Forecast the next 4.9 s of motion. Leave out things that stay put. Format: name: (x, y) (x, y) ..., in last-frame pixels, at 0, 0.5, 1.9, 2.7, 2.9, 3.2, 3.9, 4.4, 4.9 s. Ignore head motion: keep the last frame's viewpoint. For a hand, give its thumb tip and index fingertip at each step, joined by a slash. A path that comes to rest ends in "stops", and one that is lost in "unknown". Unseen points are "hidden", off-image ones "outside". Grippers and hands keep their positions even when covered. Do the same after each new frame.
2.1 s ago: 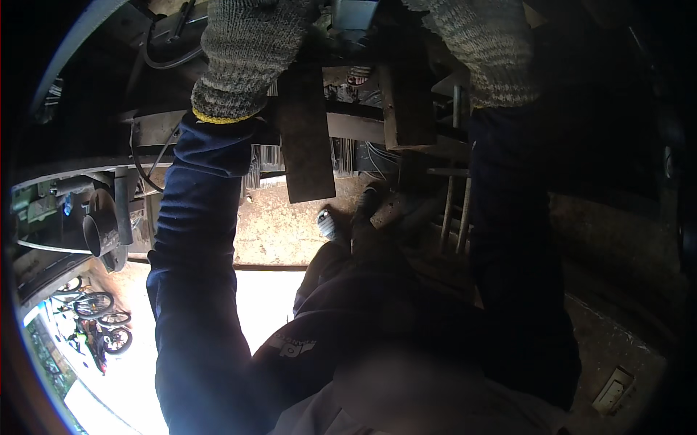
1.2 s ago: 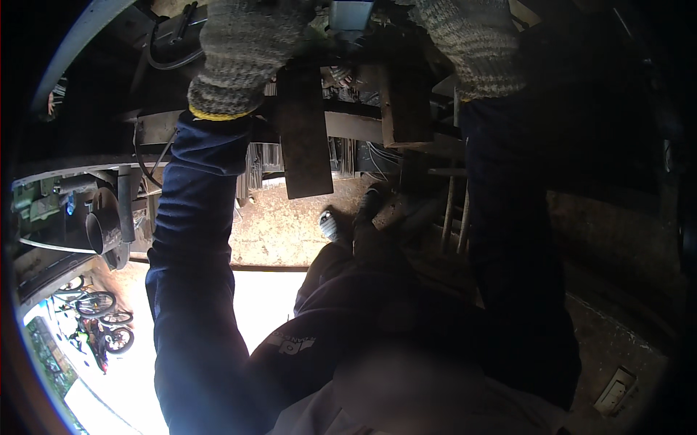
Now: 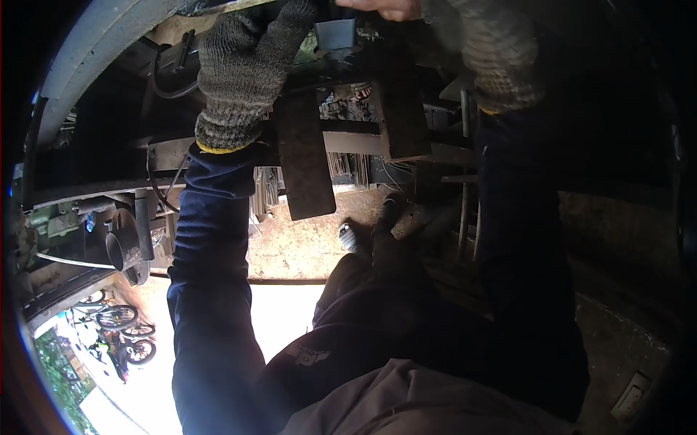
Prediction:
left hand: (286, 27)/(278, 2) (301, 17)/(291, 4) (306, 18)/(300, 2) (289, 140)/(286, 116) (288, 140)/(284, 119) (289, 140)/(281, 120) (285, 8)/outside (258, 64)/(243, 49) (257, 135)/(245, 111)
right hand: outside outside outside (470, 132)/(472, 122) (470, 132)/(471, 123) (464, 130)/(466, 126) (463, 130)/(462, 122) (463, 132)/(464, 120) (466, 127)/(469, 116)

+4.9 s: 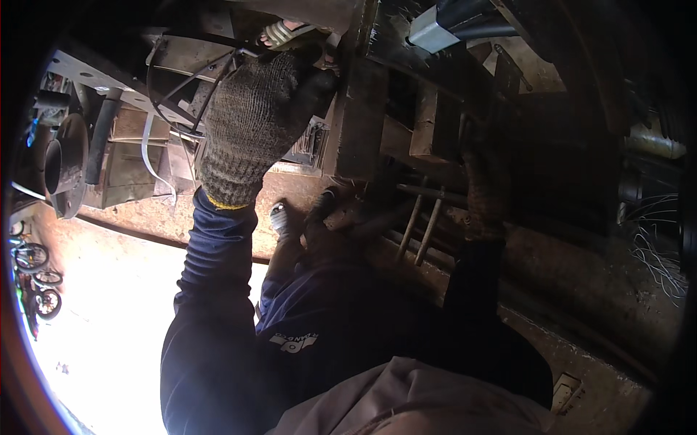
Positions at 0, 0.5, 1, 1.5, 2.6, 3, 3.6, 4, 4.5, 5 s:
left hand: (323, 77)/(320, 48) (328, 82)/(314, 58) (309, 77)/(308, 51) (311, 73)/(304, 54) outside outside outside outside outside outside
right hand: (468, 151)/(469, 143) (473, 146)/(466, 140) (469, 148)/(464, 140) (463, 149)/(465, 144) (481, 28)/(506, 8) (478, 25)/(493, 9) (469, 22)/(483, 7) (472, 23)/(484, 8) (485, 26)/(487, 10) (487, 32)/(484, 11)

